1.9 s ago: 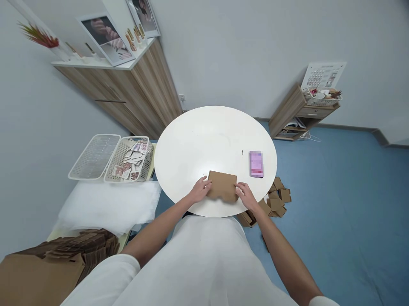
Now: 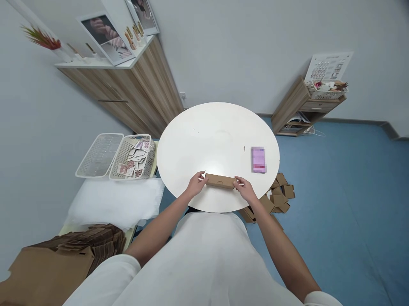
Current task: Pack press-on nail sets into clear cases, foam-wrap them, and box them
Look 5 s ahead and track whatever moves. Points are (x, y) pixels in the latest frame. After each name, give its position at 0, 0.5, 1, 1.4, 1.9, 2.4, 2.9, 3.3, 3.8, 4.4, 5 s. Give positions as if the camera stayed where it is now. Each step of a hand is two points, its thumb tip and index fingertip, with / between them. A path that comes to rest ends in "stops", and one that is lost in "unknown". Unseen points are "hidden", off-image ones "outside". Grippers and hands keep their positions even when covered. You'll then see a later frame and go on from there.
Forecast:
small brown cardboard mailer box: (220, 181) (217, 181) (206, 187) (203, 187) (202, 188) (259, 205) (295, 214) (282, 203) hidden hidden hidden
left hand: (208, 178)/(206, 174) (203, 185)/(203, 178) (196, 192)/(193, 188) (192, 191)/(189, 185) (192, 184)/(193, 181) (245, 200)/(245, 192) (287, 208)/(281, 204) (271, 213)/(266, 205) (205, 195)/(204, 189) (128, 206)/(129, 200) (127, 170)/(127, 168)
right hand: (235, 182)/(234, 177) (229, 188)/(231, 179) (215, 203)/(216, 198) (213, 204)/(223, 195) (210, 193)/(218, 188) (275, 221)/(275, 215) unknown

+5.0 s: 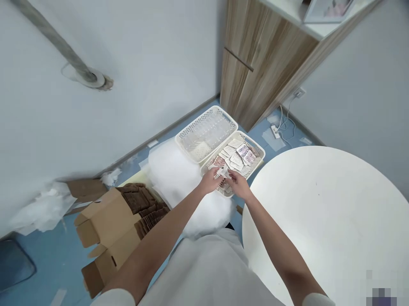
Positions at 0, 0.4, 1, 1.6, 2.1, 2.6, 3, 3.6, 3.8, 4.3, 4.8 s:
card of pink-brown press-on nails: (222, 173) (220, 167) (223, 171) (219, 236) (265, 299) outside outside outside outside (311, 284) (265, 225)
left hand: (222, 178)/(219, 169) (219, 170)/(218, 164) (221, 171)/(217, 165) (211, 227)/(212, 221) (257, 283)/(255, 274) outside outside outside outside/(331, 296) (298, 284)/(292, 261) (256, 228)/(257, 214)
right hand: (227, 180)/(226, 171) (220, 175)/(220, 165) (227, 176)/(227, 173) (219, 254)/(221, 241) outside/(268, 301) outside outside outside outside (320, 296)/(317, 284) (269, 238)/(270, 228)

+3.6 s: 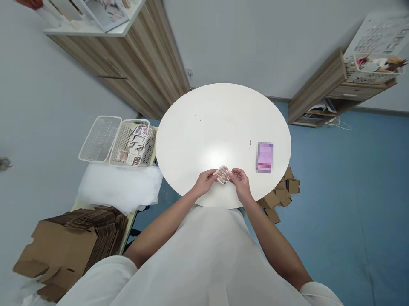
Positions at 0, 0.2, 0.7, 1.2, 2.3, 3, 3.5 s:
card of pink-brown press-on nails: (222, 175) (221, 173) (199, 168) (171, 162) (167, 152) stops
left hand: (220, 176)/(222, 171) (215, 173)/(215, 166) (194, 175)/(193, 167) (168, 169)/(169, 161) (163, 161)/(164, 152) (162, 161)/(163, 152) (158, 166)/(158, 157)
right hand: (230, 175)/(233, 172) (229, 171)/(231, 171) (206, 170)/(209, 167) (175, 167)/(178, 162) (168, 161)/(175, 153) stops

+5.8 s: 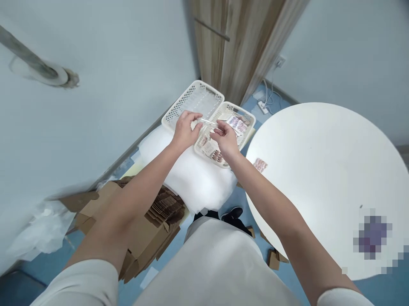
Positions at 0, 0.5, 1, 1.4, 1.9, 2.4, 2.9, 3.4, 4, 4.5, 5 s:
clear hinged plastic nail case: (207, 122) (332, 226) (358, 274) (351, 267) (350, 260) (361, 259) (370, 260) (345, 250) (322, 232) (319, 222) (328, 219)
left hand: (201, 126)/(203, 117) (325, 211)/(319, 195) (370, 284)/(355, 264) (354, 274)/(341, 259) (350, 261)/(339, 238) (357, 278)/(352, 235) (363, 272)/(352, 236) (334, 261)/(327, 243) (311, 236)/(309, 223) (303, 233)/(303, 217) (313, 230)/(315, 216)
right hand: (211, 132)/(217, 121) (363, 250)/(345, 237) (387, 302)/(365, 281) (380, 295)/(370, 273) (354, 281)/(360, 274) (362, 280)/(368, 263) (379, 283)/(379, 266) (374, 257)/(354, 246) (333, 253)/(327, 238) (327, 245)/(322, 232) (332, 240)/(326, 226)

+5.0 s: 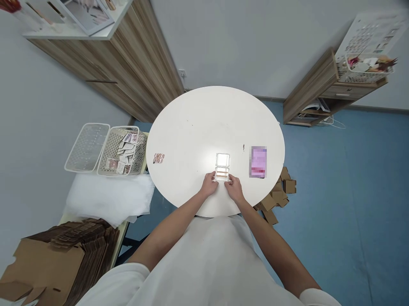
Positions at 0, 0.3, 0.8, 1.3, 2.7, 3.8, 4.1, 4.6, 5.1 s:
card of pink-brown press-on nails: (158, 158) (158, 158) (158, 158) (158, 158) (159, 160) (220, 175) (222, 173) (221, 173) (219, 180)
left hand: (216, 184)/(217, 173) (217, 184)/(216, 171) (217, 186)/(215, 171) (189, 182)/(191, 171) (156, 166)/(156, 155) (215, 184)/(217, 169) (217, 181)/(219, 166) (217, 182)/(215, 166) (213, 180)/(214, 174)
right hand: (227, 183)/(227, 175) (227, 183)/(227, 173) (225, 184)/(228, 173) (219, 182)/(226, 172) (165, 164)/(166, 154) (223, 184)/(224, 169) (225, 181)/(226, 166) (224, 184)/(227, 166) (222, 182)/(227, 173)

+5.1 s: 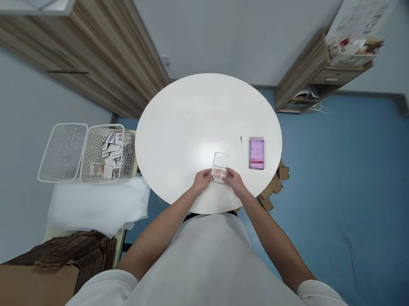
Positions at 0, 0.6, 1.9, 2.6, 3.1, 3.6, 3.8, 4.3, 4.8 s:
card of pink-brown press-on nails: (219, 175) (201, 193) (205, 195) (224, 190) (226, 184) (213, 184) (201, 182) (156, 171) (148, 164)
clear hinged plastic nail case: (219, 169) (203, 184) (207, 191) (224, 188) (225, 182) (213, 182) (201, 181) (159, 171) (151, 165)
left hand: (213, 176)/(212, 170) (197, 190)/(197, 182) (198, 190)/(201, 184) (219, 194)/(219, 190) (220, 191)/(213, 175) (210, 191)/(207, 177) (199, 189)/(195, 175) (158, 181)/(155, 169) (151, 174)/(149, 162)
right hand: (222, 178)/(225, 167) (214, 181)/(212, 175) (214, 197)/(219, 186) (232, 191)/(235, 182) (232, 186)/(236, 175) (220, 190)/(219, 178) (209, 190)/(207, 176) (169, 179)/(165, 169) (161, 172)/(157, 163)

